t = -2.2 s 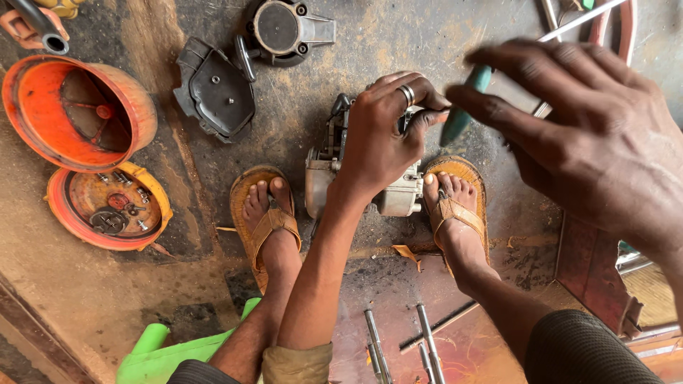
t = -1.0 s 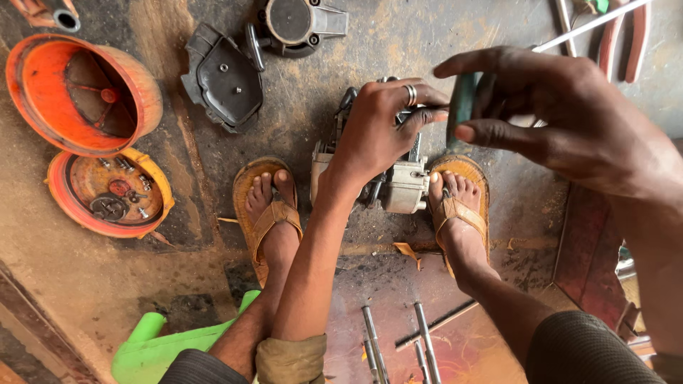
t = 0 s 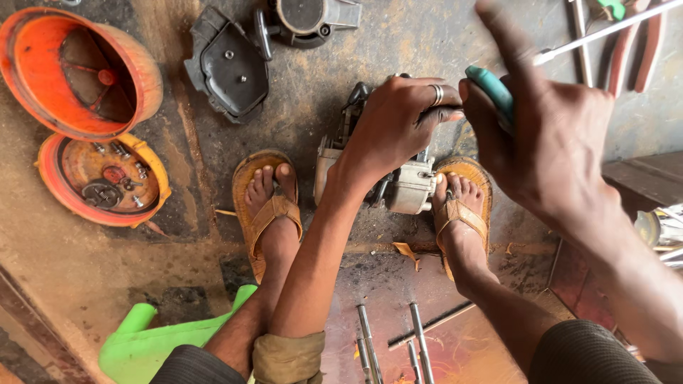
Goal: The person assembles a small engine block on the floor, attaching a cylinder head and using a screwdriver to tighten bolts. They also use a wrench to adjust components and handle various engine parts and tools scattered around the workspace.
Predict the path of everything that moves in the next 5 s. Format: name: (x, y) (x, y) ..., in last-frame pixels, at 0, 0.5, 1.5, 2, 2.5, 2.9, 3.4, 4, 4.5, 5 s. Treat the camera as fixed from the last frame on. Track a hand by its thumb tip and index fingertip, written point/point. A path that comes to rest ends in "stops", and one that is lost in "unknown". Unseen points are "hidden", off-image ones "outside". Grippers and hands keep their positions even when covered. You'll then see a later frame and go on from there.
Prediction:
green T-handle screwdriver: (486, 94) (485, 98) (488, 101) (504, 86) (494, 88) (494, 94) (505, 87) (497, 80) (518, 83) (491, 80)
left hand: (460, 109)/(462, 104) (450, 105)/(466, 99) (446, 104)/(460, 104) (440, 93)/(461, 98) (441, 97)/(459, 99) (440, 98)/(460, 99) (445, 101)/(462, 96) (444, 96)/(463, 93) (450, 97)/(464, 100) (441, 100)/(465, 96)
right hand: (463, 87)/(468, 34) (480, 77)/(476, 36) (469, 119)/(474, 61) (464, 89)/(472, 45) (488, 121)/(488, 49) (482, 118)/(460, 54) (455, 171)/(460, 142) (454, 180)/(460, 154) (455, 171)/(456, 139) (468, 68)/(464, 52)

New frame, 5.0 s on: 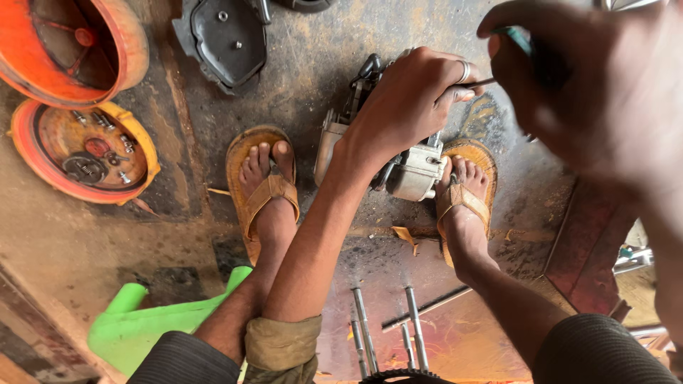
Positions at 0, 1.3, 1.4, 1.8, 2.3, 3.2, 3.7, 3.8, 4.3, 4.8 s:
green T-handle screwdriver: (510, 66) (540, 78) (540, 76) (503, 87) (551, 1) outside outside outside outside outside
small metal engine block: (381, 138) (380, 134) (380, 132) (379, 139) (422, 99) (421, 74) (419, 79) (424, 72) (434, 82) (447, 91)
left hand: (450, 87)/(476, 83) (458, 83)/(476, 87) (455, 84)/(474, 90) (446, 90)/(461, 104) (514, 40)/(522, 27) (511, 18)/(500, 9) (515, 19)/(517, 15) (513, 19)/(516, 14) outside (494, 54)/(497, 33)
right hand: (496, 50)/(492, 32) (538, 123)/(532, 48) (528, 121)/(529, 48) (495, 111)/(540, 60) (558, 23)/(630, 9) outside outside outside outside (567, 41)/(559, 1)

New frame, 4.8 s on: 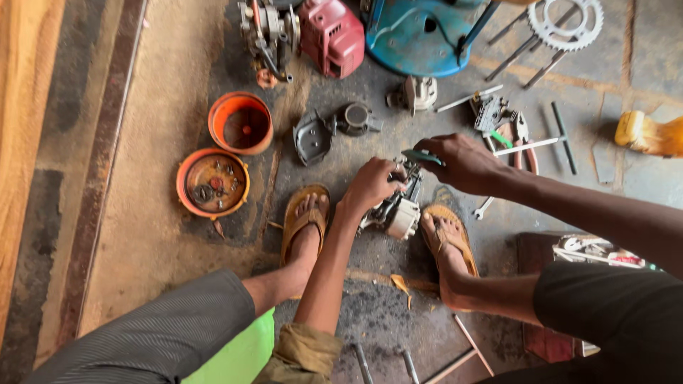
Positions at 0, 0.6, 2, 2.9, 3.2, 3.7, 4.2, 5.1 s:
left hand: (407, 187)/(405, 179) (404, 187)/(404, 179) (418, 179)/(416, 172) (417, 181)/(415, 174) (416, 179)/(414, 174) (410, 180)/(410, 174) (406, 185)/(405, 178) (403, 188)/(401, 183)
right hand: (416, 163)/(411, 155) (419, 163)/(412, 152) (422, 152)/(438, 174) (425, 168)/(427, 163) (415, 156)/(429, 165) (428, 159)/(422, 148) (429, 144)/(422, 145) (424, 150)/(422, 149)

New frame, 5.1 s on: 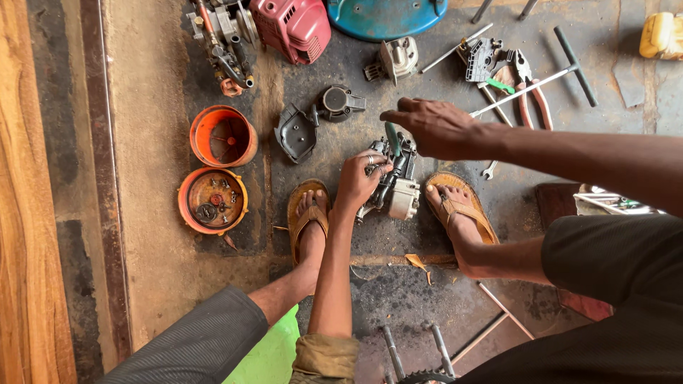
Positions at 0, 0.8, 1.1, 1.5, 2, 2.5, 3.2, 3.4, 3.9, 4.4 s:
green T-handle screwdriver: (392, 139) (398, 149) (394, 150) (398, 149) (397, 152) (394, 154) (387, 144) (394, 151) (394, 153) (390, 157)
right hand: (393, 127)/(396, 126) (399, 130)/(417, 144) (388, 144)/(404, 143) (396, 133)/(390, 133) (392, 142)/(392, 138) (391, 137)/(391, 135) (393, 145)/(415, 150) (391, 135)/(379, 128) (386, 134)/(378, 131) (391, 140)/(384, 133)

